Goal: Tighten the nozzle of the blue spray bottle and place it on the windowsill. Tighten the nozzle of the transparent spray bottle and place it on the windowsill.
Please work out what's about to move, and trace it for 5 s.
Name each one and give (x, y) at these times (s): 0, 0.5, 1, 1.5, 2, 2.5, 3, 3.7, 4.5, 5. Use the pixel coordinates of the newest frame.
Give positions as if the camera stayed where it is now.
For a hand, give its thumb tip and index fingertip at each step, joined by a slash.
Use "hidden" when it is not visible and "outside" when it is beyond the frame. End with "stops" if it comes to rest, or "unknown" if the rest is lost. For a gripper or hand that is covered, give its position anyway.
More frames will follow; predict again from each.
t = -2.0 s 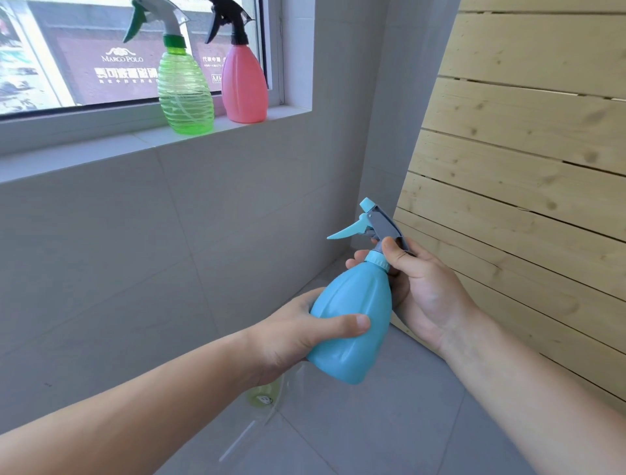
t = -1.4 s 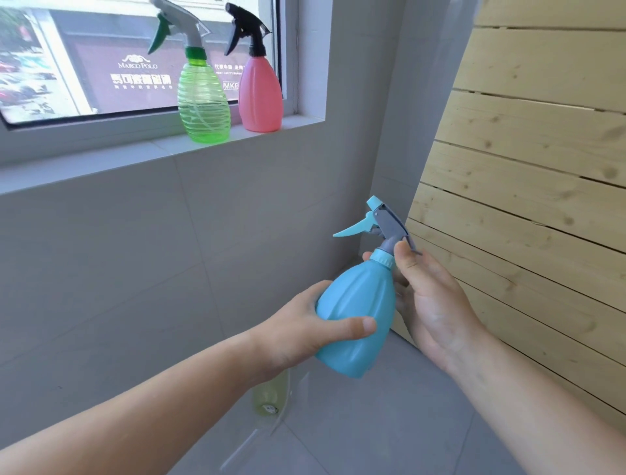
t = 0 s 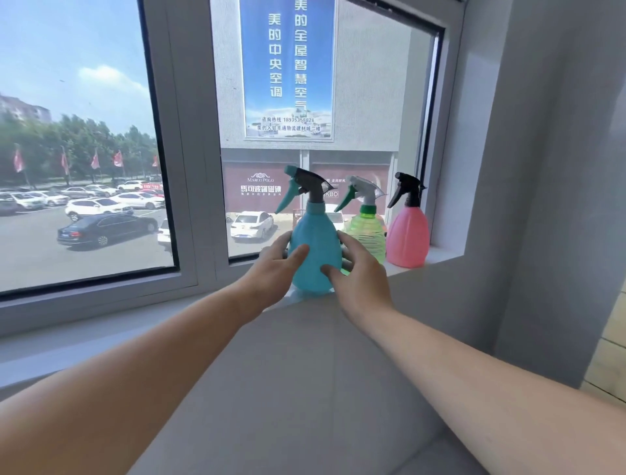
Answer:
gray and pale green spray nozzle with tube: hidden hidden hidden outside outside outside outside (563, 470) outside outside
left hand: (305, 248)/(306, 239) (309, 248)/(304, 237) (316, 251)/(286, 235) (403, 436)/(392, 437) outside outside outside outside outside outside
right hand: (325, 268)/(333, 228) (325, 269)/(333, 237) (346, 281)/(365, 251) (453, 463)/(454, 460) outside outside outside outside outside outside

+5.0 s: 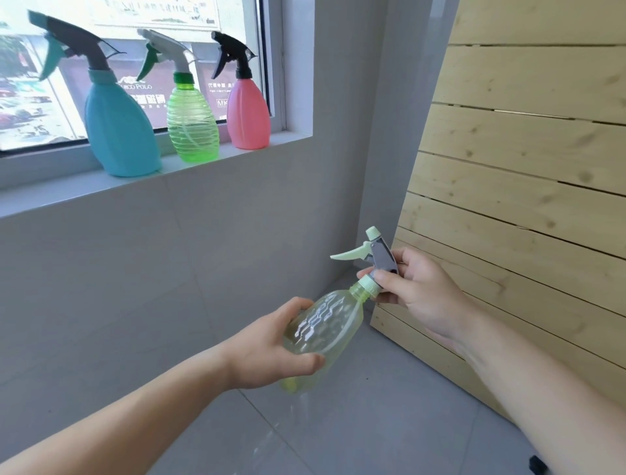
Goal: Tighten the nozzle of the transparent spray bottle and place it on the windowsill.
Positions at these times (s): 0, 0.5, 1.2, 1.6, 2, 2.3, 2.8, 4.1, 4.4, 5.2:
transparent yellow-green bottle: (322, 333) (321, 338) (325, 341) (326, 339) (329, 340) (327, 336) (328, 338) (331, 335) (337, 332) (345, 338)
gray and pale green spray nozzle with tube: (380, 256) (378, 257) (381, 260) (381, 257) (385, 260) (385, 255) (384, 256) (379, 253) (381, 247) (368, 232)
left hand: (321, 356)/(321, 312) (319, 359)/(323, 324) (325, 357)/(330, 328) (327, 353)/(334, 323) (327, 356)/(333, 327) (329, 349)/(335, 321) (330, 351)/(334, 322) (334, 350)/(333, 317) (339, 348)/(339, 314) (350, 357)/(348, 327)
right hand: (375, 273)/(372, 263) (366, 284)/(364, 270) (365, 284)/(361, 269) (365, 283)/(359, 269) (359, 273)/(364, 279) (363, 283)/(366, 271) (362, 276)/(367, 274) (362, 273)/(361, 265) (371, 268)/(364, 262) (373, 261)/(352, 258)

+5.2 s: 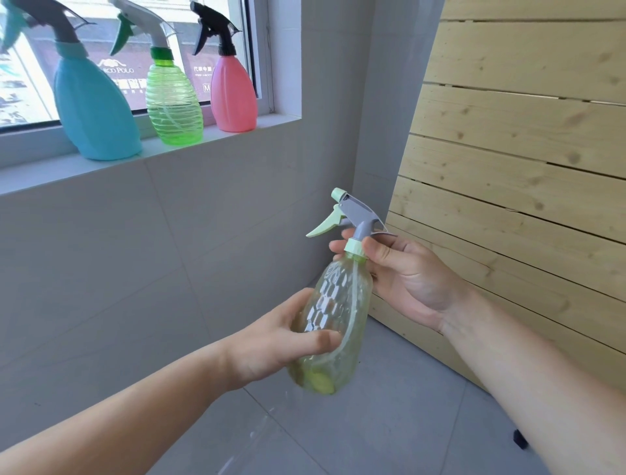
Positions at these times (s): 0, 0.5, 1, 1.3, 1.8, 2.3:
transparent yellow-green bottle: (335, 321) (334, 304) (292, 250) (211, 207) outside outside
gray and pale green spray nozzle with tube: (357, 214) (354, 206) (275, 146) (173, 82) outside outside
left hand: (340, 339)/(338, 311) (349, 331)/(324, 305) (288, 244)/(293, 239) (190, 211)/(206, 187) outside outside
right hand: (362, 244)/(342, 241) (357, 240)/(341, 237) (317, 264)/(307, 235) (222, 224)/(222, 173) (1, 133)/(17, 75) outside

